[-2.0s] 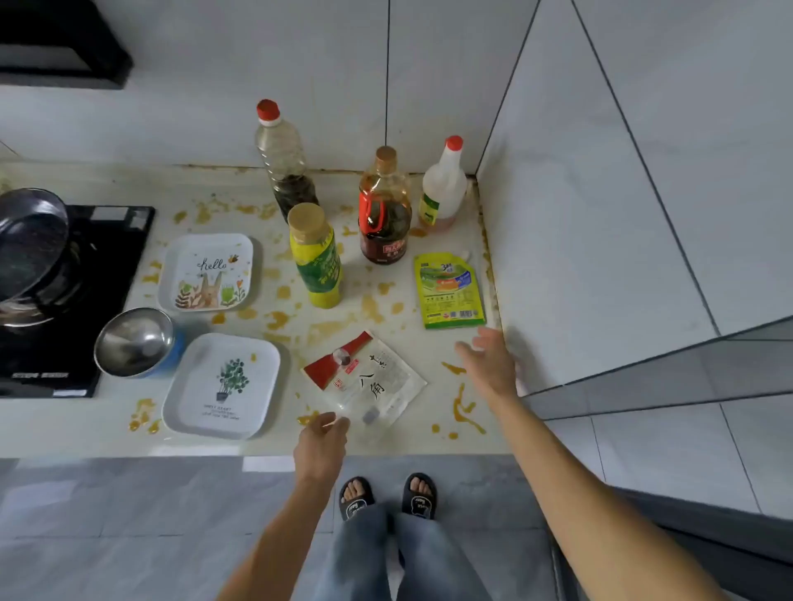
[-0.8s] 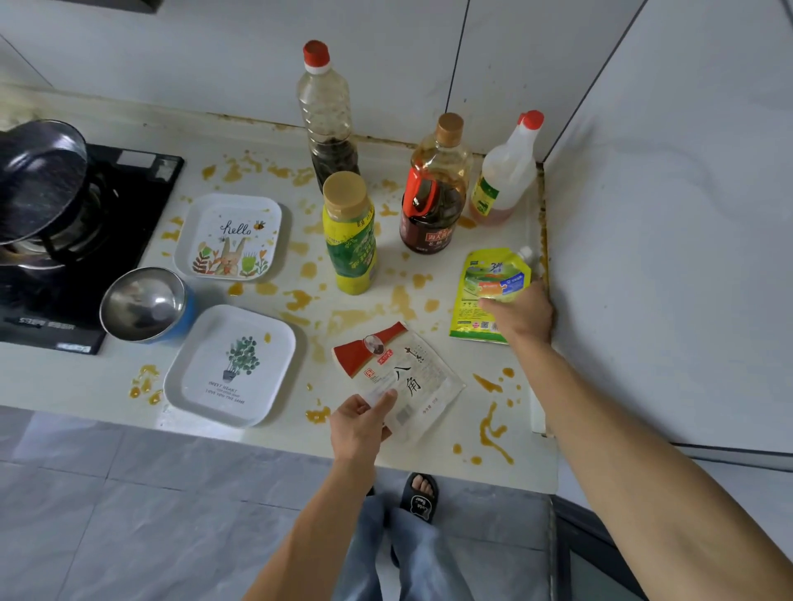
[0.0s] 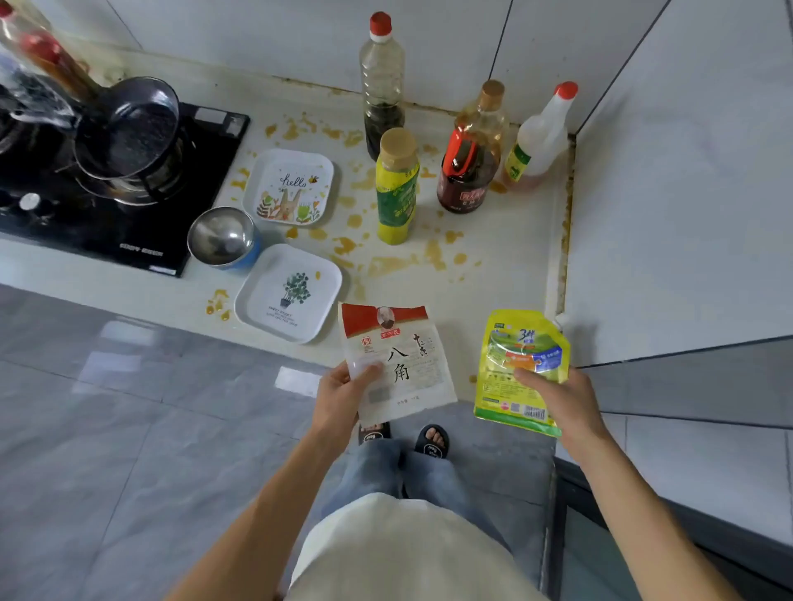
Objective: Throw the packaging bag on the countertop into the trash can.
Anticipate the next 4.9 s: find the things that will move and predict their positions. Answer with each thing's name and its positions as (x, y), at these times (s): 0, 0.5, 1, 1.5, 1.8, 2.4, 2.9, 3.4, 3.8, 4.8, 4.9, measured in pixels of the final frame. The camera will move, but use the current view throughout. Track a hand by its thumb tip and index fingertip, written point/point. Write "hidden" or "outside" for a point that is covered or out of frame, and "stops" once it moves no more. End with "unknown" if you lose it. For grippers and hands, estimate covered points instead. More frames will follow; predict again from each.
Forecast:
white and red spice bag: (396, 361) (323, 454) (205, 598) outside outside outside outside outside outside outside outside
yellow-green spouted pouch: (523, 372) (471, 426) (285, 439) (210, 420) (140, 386) outside outside outside outside outside outside
left hand: (380, 369)/(383, 360) (310, 466)/(311, 458) outside outside outside outside outside outside outside outside outside
right hand: (514, 372)/(522, 367) (465, 435)/(467, 427) (282, 452)/(281, 444) (203, 433)/(201, 426) (128, 398)/(129, 392) outside outside outside outside outside outside

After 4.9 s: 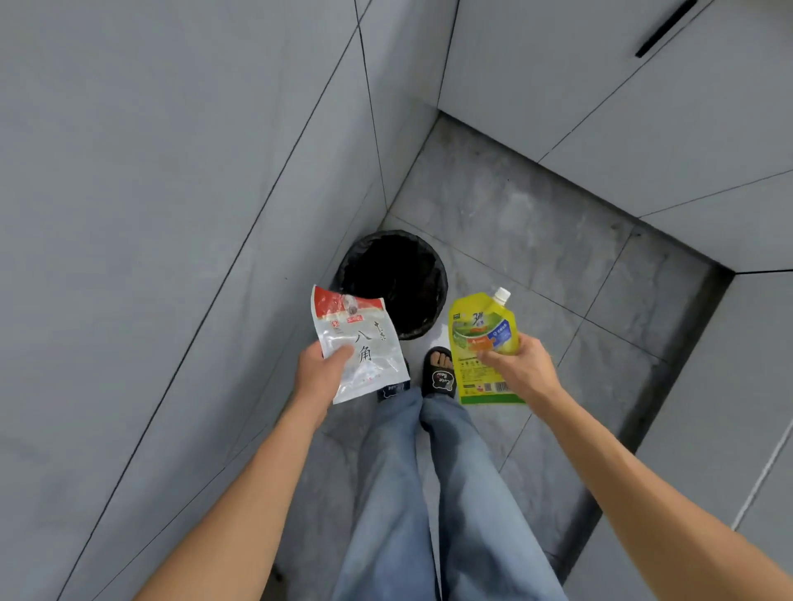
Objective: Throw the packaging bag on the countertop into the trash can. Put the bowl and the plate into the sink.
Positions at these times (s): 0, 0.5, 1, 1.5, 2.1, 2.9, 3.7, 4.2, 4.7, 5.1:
white and red spice bag: (359, 343) (372, 294) (387, 289) (387, 289) (387, 289) (387, 289) hidden hidden hidden hidden
yellow-green spouted pouch: (486, 348) (419, 291) (401, 290) (401, 290) (401, 290) (401, 290) hidden hidden hidden hidden
left hand: (349, 348)/(353, 341) (369, 301)/(374, 294) (378, 301)/(375, 295) (368, 382)/(375, 379) (334, 482)/(344, 474) (392, 472)/(396, 472) outside outside outside outside
right hand: (476, 350)/(480, 349) (415, 290)/(413, 291) (412, 295)/(414, 283) (479, 378)/(468, 370) (576, 490)/(564, 473) outside outside outside outside outside

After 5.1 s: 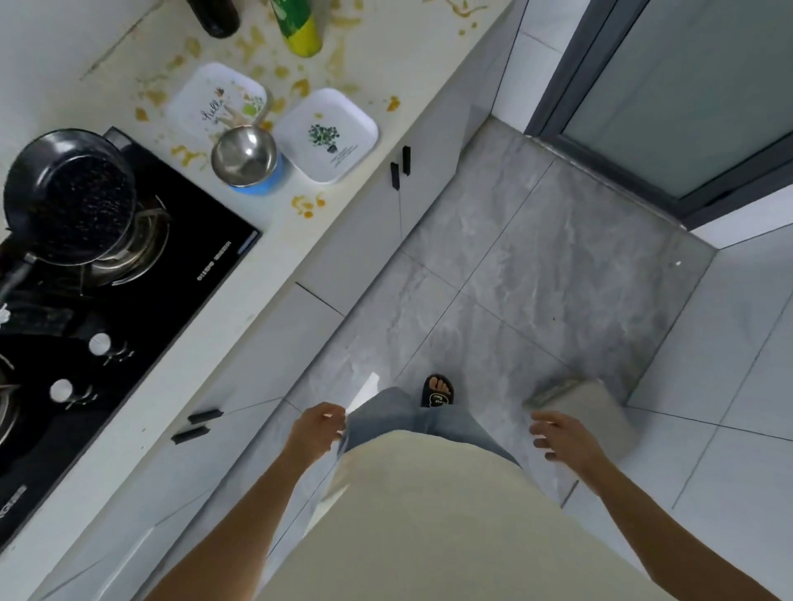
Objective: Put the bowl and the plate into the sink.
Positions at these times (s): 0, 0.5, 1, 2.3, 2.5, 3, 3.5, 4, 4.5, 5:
square hello rabbit plate: (217, 105) (217, 105) (217, 105) (217, 105) (220, 110) (204, 75) (306, 89) (335, 137) (329, 135) (336, 142)
square plate with plant print: (326, 135) (326, 135) (326, 135) (329, 142) (328, 144) (329, 143) (316, 124) (303, 105) hidden hidden
left hand: (339, 417)/(343, 421) (330, 395)/(336, 398) (335, 280)/(343, 278) (185, 129)/(193, 137) (196, 136)/(202, 145) (174, 105)/(179, 105) (267, 115)/(275, 120) (302, 163)/(307, 167) (295, 149)/(302, 148) (301, 153)/(302, 166)
right hand: (539, 429)/(533, 423) (484, 268)/(478, 266) (499, 244)/(496, 246) (343, 99)/(349, 103) (343, 94)/(350, 105) (344, 95)/(350, 105) (359, 101)/(364, 94) (338, 72)/(354, 100) (350, 101)/(350, 104) (344, 86)/(354, 102)

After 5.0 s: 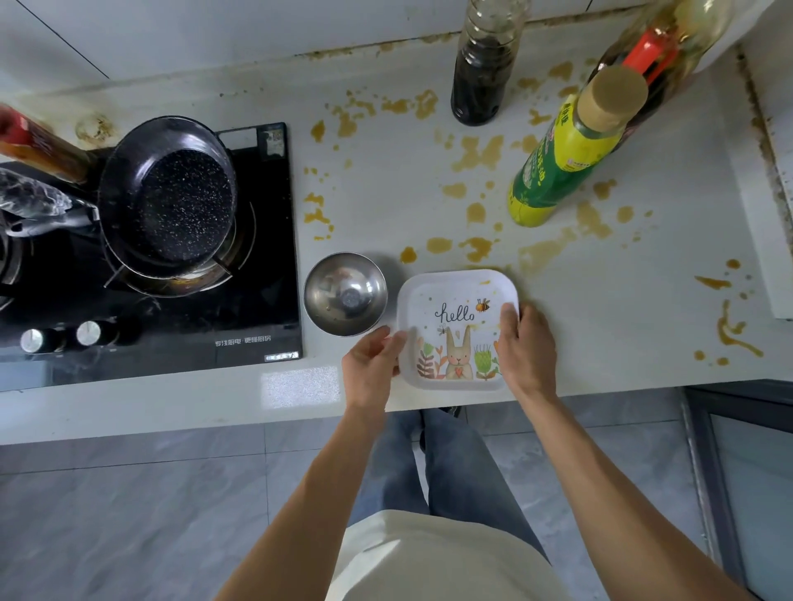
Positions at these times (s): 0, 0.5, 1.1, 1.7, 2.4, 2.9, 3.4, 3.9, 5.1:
square hello rabbit plate: (457, 330) (460, 329) (487, 366) (464, 411) (249, 528) (148, 581) outside outside outside
steel bowl with blue exterior: (346, 294) (345, 294) (319, 350) (275, 453) outside outside outside outside outside
left hand: (402, 336)/(397, 335) (336, 319)/(334, 319) (310, 377)/(320, 365) (274, 490)/(287, 460) outside outside outside outside outside
right hand: (513, 307)/(508, 325) (514, 305)/(502, 323) (546, 349)/(524, 363) (505, 372)/(503, 407) (238, 469)/(268, 482) (128, 536)/(170, 542) outside/(6, 555) outside outside

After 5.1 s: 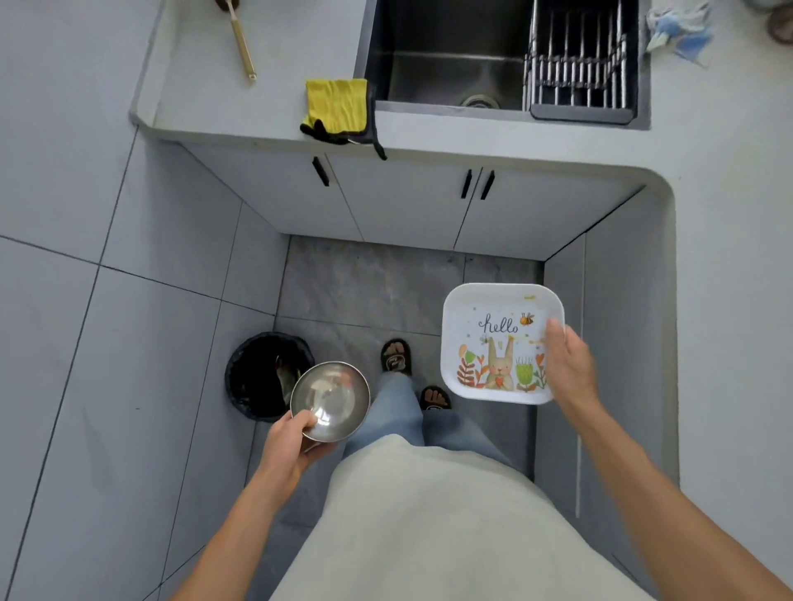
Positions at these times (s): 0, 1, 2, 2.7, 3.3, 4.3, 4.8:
square hello rabbit plate: (502, 342) (549, 217) (484, 59) (473, 106) (475, 122) (477, 105) (477, 105)
steel bowl with blue exterior: (330, 401) (398, 155) (398, 36) (422, 70) (419, 95) stops
left hand: (316, 424)/(324, 415) (379, 171)/(386, 170) (381, 56)/(383, 54) (413, 85)/(415, 83) (412, 103)/(411, 106) (402, 102)/(410, 102) (388, 132)/(393, 136)
right hand: (553, 322)/(535, 346) (600, 198)/(576, 223) (526, 33)/(508, 68) (504, 88)/(498, 106) (499, 108)/(506, 124) (522, 97)/(512, 99) (530, 140)/(518, 143)

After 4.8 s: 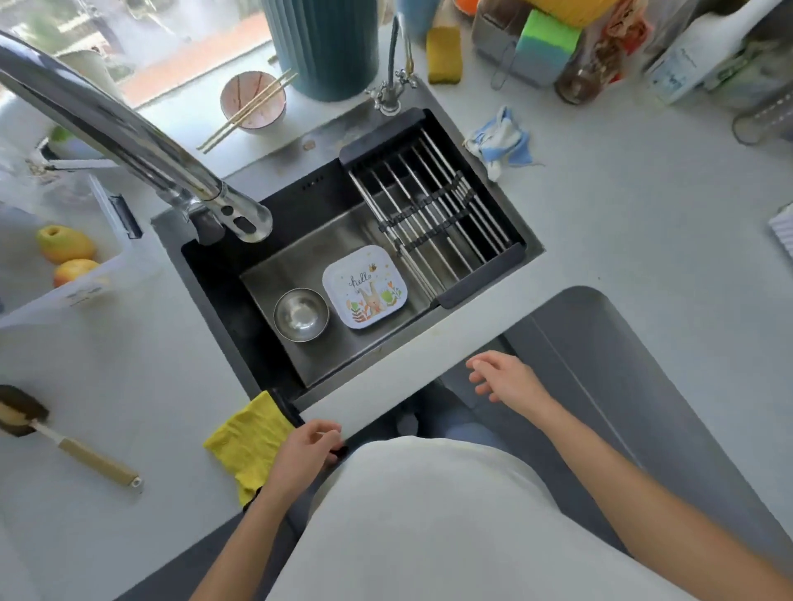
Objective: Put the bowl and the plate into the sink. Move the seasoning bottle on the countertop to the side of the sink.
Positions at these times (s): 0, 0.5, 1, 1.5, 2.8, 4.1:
left hand: (334, 437)/(340, 434) (409, 442)/(410, 452) (549, 531)/(545, 543) (594, 555)/(585, 559) outside outside
right hand: (478, 361)/(466, 367) (528, 555)/(514, 551) outside outside outside outside

